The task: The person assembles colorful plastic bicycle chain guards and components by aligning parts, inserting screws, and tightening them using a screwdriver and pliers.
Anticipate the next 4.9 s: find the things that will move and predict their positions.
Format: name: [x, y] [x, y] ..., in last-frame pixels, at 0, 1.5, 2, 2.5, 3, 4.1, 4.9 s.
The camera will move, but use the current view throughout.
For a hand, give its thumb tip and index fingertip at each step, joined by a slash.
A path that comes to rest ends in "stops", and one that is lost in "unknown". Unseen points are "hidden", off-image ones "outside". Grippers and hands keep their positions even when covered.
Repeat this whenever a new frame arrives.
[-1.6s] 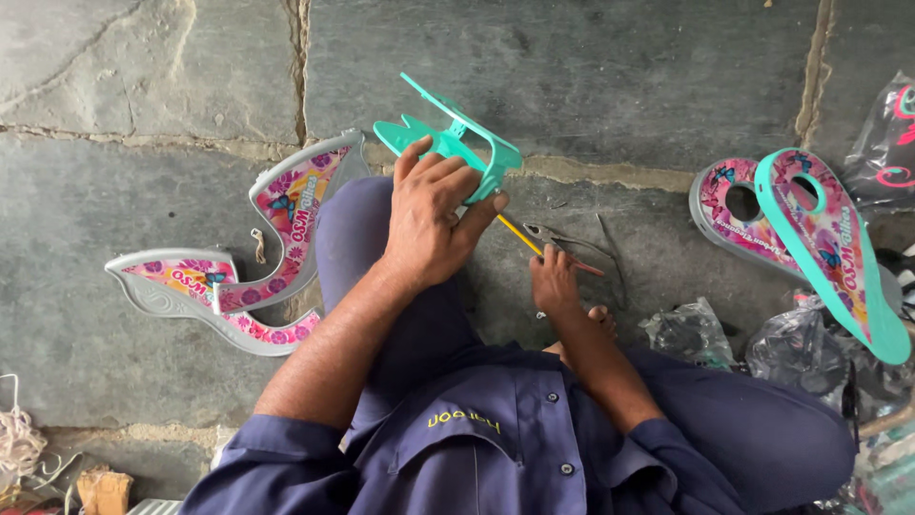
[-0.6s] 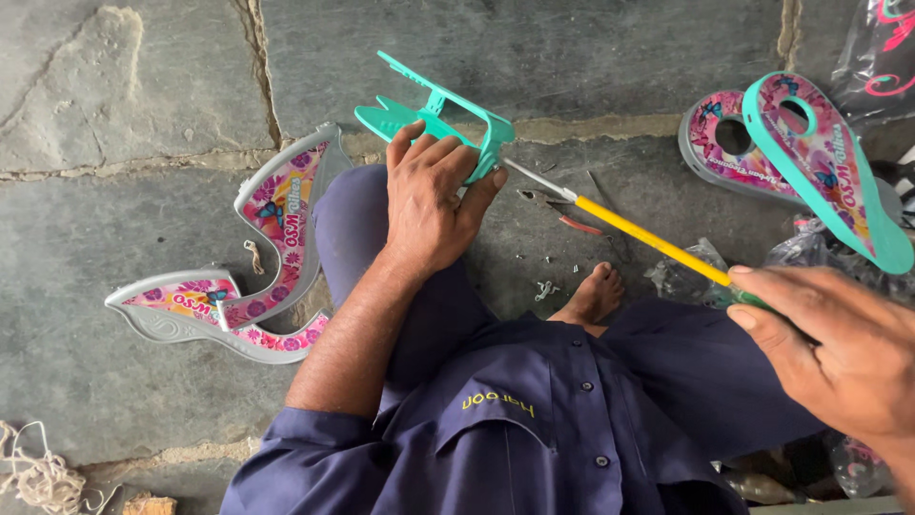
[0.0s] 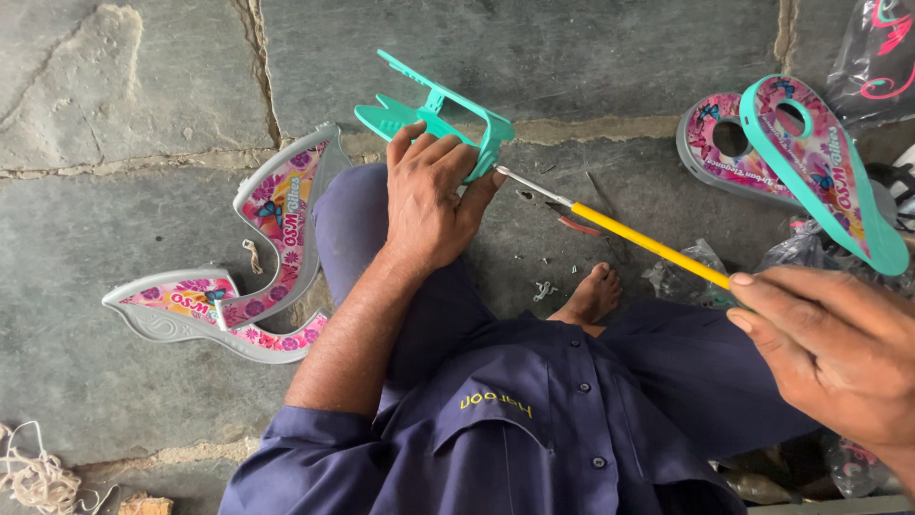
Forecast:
teal plastic guard assembly: [440, 122] [449, 113] [451, 113] [455, 111] [454, 112] [458, 107] [549, 211]
yellow screwdriver with green handle: [650, 243] [640, 251] [645, 250] [647, 251] [652, 250] [644, 251] [573, 133]
left hand: [502, 174]/[483, 169] [498, 173]/[481, 167] [504, 173]/[484, 167] [505, 174]/[491, 164] [504, 172]/[488, 164] [509, 170]/[494, 160] [560, 245]/[548, 204]
right hand: [735, 310]/[740, 276] [735, 311]/[736, 290] [741, 326]/[764, 298] [743, 314]/[749, 295] [734, 322]/[769, 296] [728, 325]/[726, 301] [589, 259]/[637, 195]

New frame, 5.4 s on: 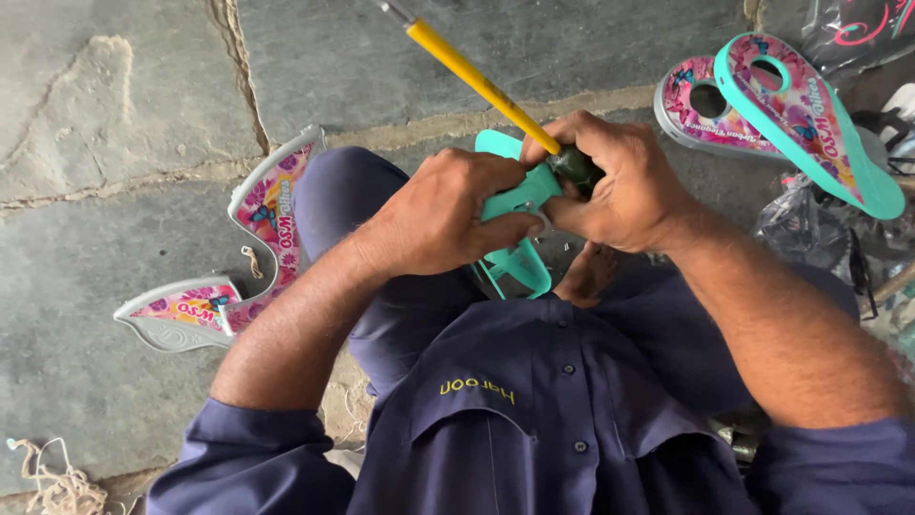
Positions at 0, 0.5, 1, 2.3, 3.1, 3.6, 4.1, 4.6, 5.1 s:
teal plastic guard assembly: [518, 207] [508, 209] [496, 199] [395, 107] [390, 96] [394, 103] [396, 104] [340, 64] [198, 133]
yellow screwdriver with green handle: [483, 86] [524, 65] [516, 51] [575, 189] [581, 195] [585, 203] [577, 199] [641, 127] [474, 187]
left hand: [538, 232]/[527, 197] [524, 225]/[496, 212] [513, 200]/[490, 195] [448, 144]/[437, 136] [452, 151]/[436, 150] [453, 151]/[440, 142] [452, 155]/[437, 154] [387, 85]/[354, 89] [40, 205]/[35, 224]
right hand: [546, 199]/[541, 153] [518, 197]/[533, 153] [502, 181]/[520, 140] [673, 256]/[664, 218] [673, 282]/[659, 228] [675, 278]/[671, 239] [684, 264]/[693, 224] [710, 211]/[716, 172] [510, 215]/[509, 197]

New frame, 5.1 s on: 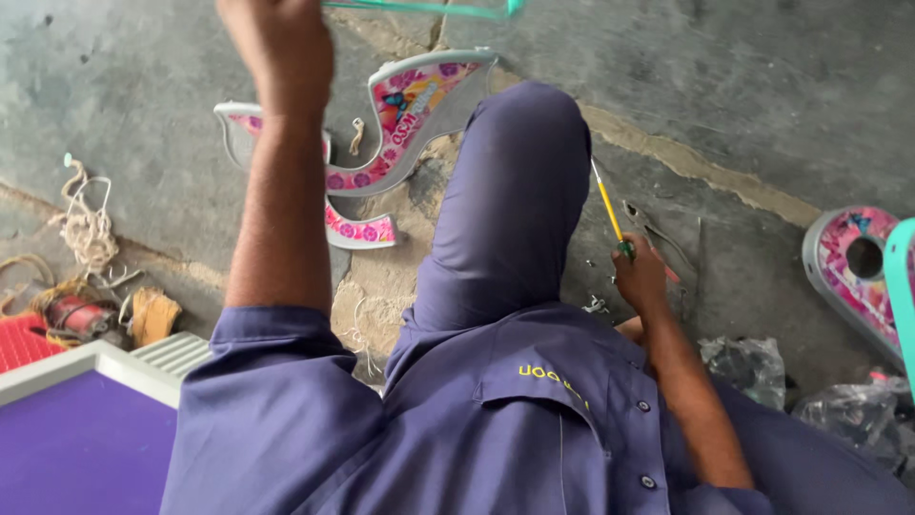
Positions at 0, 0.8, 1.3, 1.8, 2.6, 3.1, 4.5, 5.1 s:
teal plastic guard assembly: [422, 7] [303, 23] stops
yellow screwdriver with green handle: [609, 209] [672, 229] [574, 251] stops
small clear plastic packet: hidden hidden hidden hidden [875, 467] [765, 251] [720, 236] [706, 231]
left hand: outside [406, 122]/[419, 127] [459, 109]/[462, 104] [562, 104]/[570, 82] [661, 179]/[665, 156] [746, 283]/[806, 223] [728, 211]/[730, 202] [716, 227]/[708, 214]
right hand: [615, 254]/[624, 237] [662, 281]/[673, 265] [681, 292]/[697, 276] [881, 485]/[869, 496] [878, 493]/[879, 489] [813, 256]/[791, 258] [736, 248]/[729, 239] [723, 244]/[724, 229]

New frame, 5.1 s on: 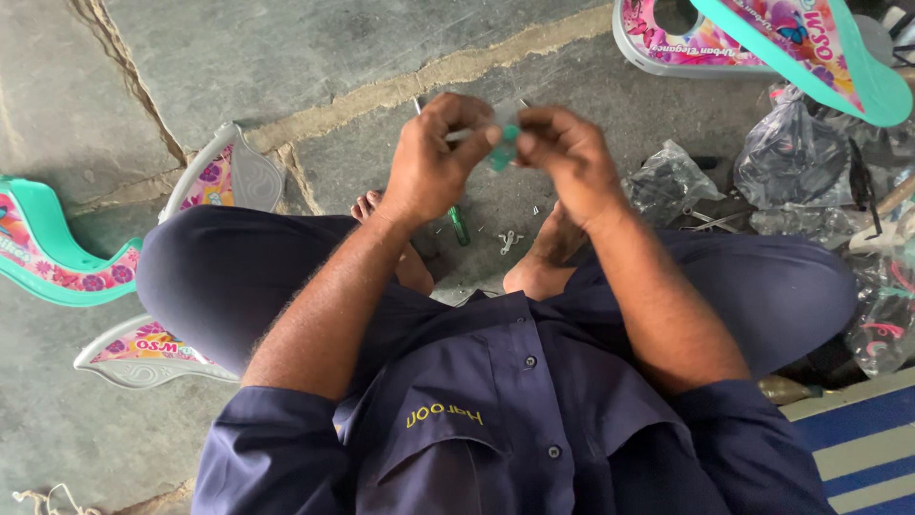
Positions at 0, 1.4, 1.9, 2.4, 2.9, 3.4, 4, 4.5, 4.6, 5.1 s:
small clear plastic packet: [502, 143] [443, 124] [447, 114] [475, 110] [481, 130] [479, 125] [467, 127] [449, 131] [453, 132] [473, 124]
left hand: [499, 140]/[488, 130] [437, 101]/[445, 95] [452, 96]/[457, 94] [462, 97]/[462, 86] [482, 126]/[487, 110] [471, 97]/[484, 97] [467, 93]/[461, 96] [430, 78]/[430, 86] [435, 81]/[437, 91] [480, 93]/[457, 80]
right hand: [525, 140]/[519, 122] [526, 107]/[520, 82] [520, 80]/[513, 54] [494, 120]/[481, 96] [592, 79]/[590, 72] [530, 115]/[528, 105] [473, 128]/[480, 125] [457, 162]/[456, 157] [456, 157]/[457, 150] [500, 123]/[477, 117]

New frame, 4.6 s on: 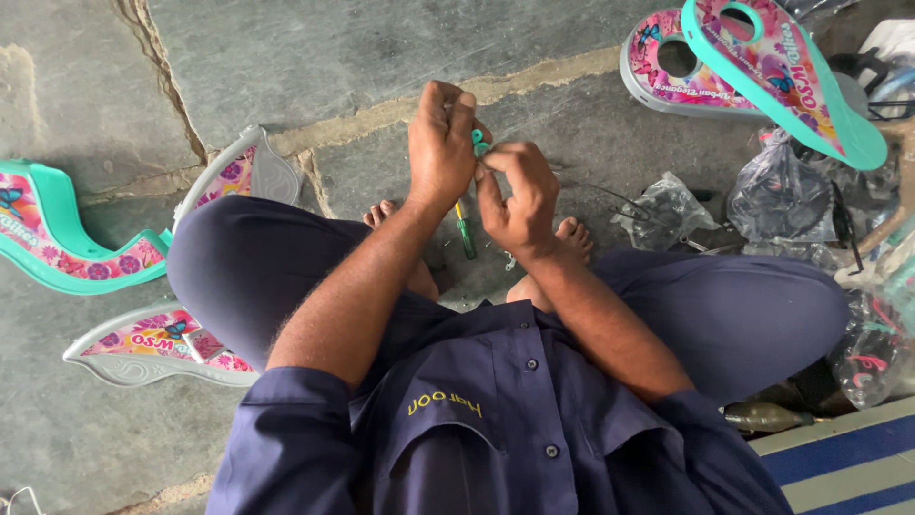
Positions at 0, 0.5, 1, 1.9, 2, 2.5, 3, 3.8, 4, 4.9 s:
small clear plastic packet: [479, 143] [500, 137] [521, 131] [514, 134] [514, 134] [515, 122] [500, 109] hidden hidden [68, 512]
small teal clips and screws: hidden hidden hidden hidden hidden [515, 148] [508, 160] [481, 218] stops
left hand: [464, 96]/[464, 106] [507, 109]/[484, 97] [489, 146]/[519, 91] [502, 152]/[492, 115] [499, 143]/[495, 129] [487, 121]/[488, 102] [489, 113]/[489, 114] [412, 61]/[427, 98] [252, 101]/[306, 134] [224, 337]/[157, 344]
right hand: [482, 165]/[485, 158] [519, 140]/[498, 133] [558, 121]/[519, 117] [530, 125]/[515, 125] [541, 119]/[511, 126] [534, 124]/[513, 121] [537, 124]/[505, 132] [529, 162]/[514, 179] [517, 167]/[513, 185] [492, 205]/[502, 197]

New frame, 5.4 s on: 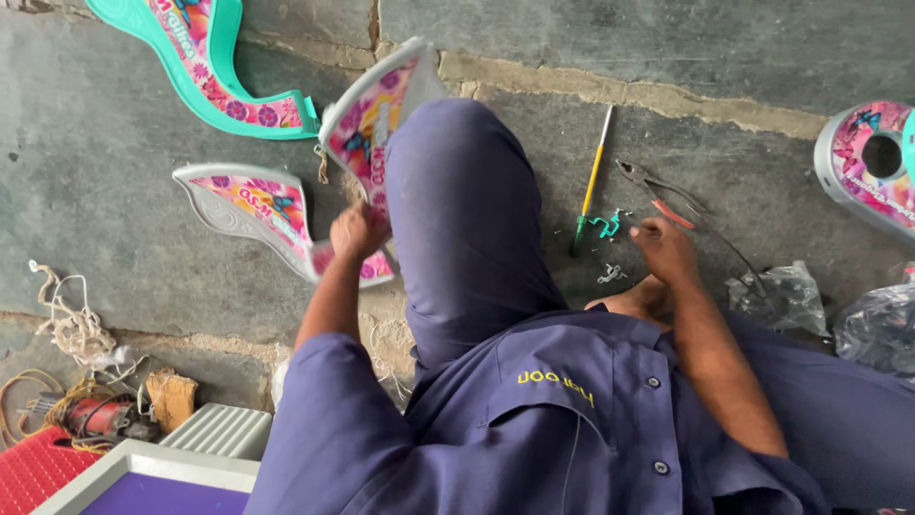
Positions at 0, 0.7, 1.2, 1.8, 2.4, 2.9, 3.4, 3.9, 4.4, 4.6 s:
grey curved panel with pink print: [372, 136] [388, 158] hidden hidden [264, 133] outside outside outside outside outside
grey curved panel with pink print: [260, 207] [260, 207] [260, 207] [260, 207] [425, 147] [785, 15] [823, 31] [880, 54] [812, 110] [810, 101]
left hand: [382, 214]/[371, 213] [482, 193]/[465, 167] [495, 148]/[481, 138] [427, 186]/[434, 189] [295, 185]/[289, 201] [677, 99]/[620, 109] [776, 197]/[709, 180] [736, 325]/[713, 292] [657, 310]/[650, 293] [649, 302]/[650, 291]
right hand: [631, 230]/[643, 221] [624, 222]/[636, 216] [620, 224]/[632, 217] [622, 227]/[634, 222] [628, 202]/[638, 192] [892, 179]/[902, 73] outside outside/[869, 146] outside outside

